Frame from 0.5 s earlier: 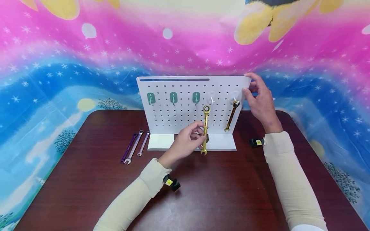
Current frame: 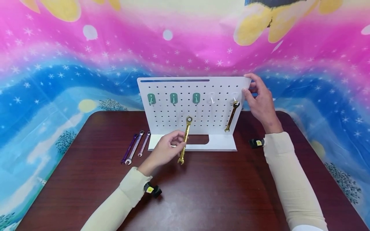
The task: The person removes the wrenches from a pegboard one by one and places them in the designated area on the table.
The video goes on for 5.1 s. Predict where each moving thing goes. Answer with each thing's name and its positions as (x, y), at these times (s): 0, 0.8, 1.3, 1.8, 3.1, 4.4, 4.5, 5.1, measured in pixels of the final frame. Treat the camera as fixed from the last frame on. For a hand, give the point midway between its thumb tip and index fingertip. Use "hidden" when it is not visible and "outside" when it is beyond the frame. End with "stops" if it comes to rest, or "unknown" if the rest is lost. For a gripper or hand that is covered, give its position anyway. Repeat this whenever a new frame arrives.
slim gold combination wrench: (186, 140) (150, 151) (128, 148) (121, 151) stops
left hand: (189, 142) (154, 152) (131, 148) (124, 149) (120, 150) (174, 141) (182, 142) (215, 142)

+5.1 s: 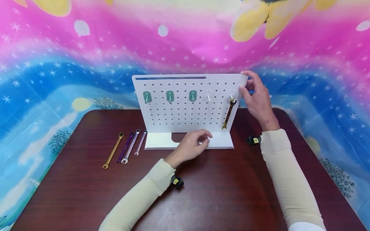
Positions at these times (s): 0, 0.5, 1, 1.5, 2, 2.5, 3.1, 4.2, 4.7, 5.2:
large gold combination wrench: (228, 114) (228, 114) (228, 114) (230, 115) (230, 118) (231, 120) (232, 121) (237, 123) (219, 132) (180, 143)
left hand: (212, 140) (223, 132) (227, 125) (231, 122) (231, 126) (233, 127) (236, 128) (241, 131) (222, 138) (183, 148)

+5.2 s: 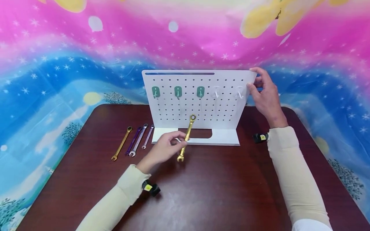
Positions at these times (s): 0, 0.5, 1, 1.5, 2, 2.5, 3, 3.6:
large gold combination wrench: (187, 138) (143, 137) (120, 141) (115, 141) stops
left hand: (189, 143) (146, 141) (122, 143) (116, 143) stops

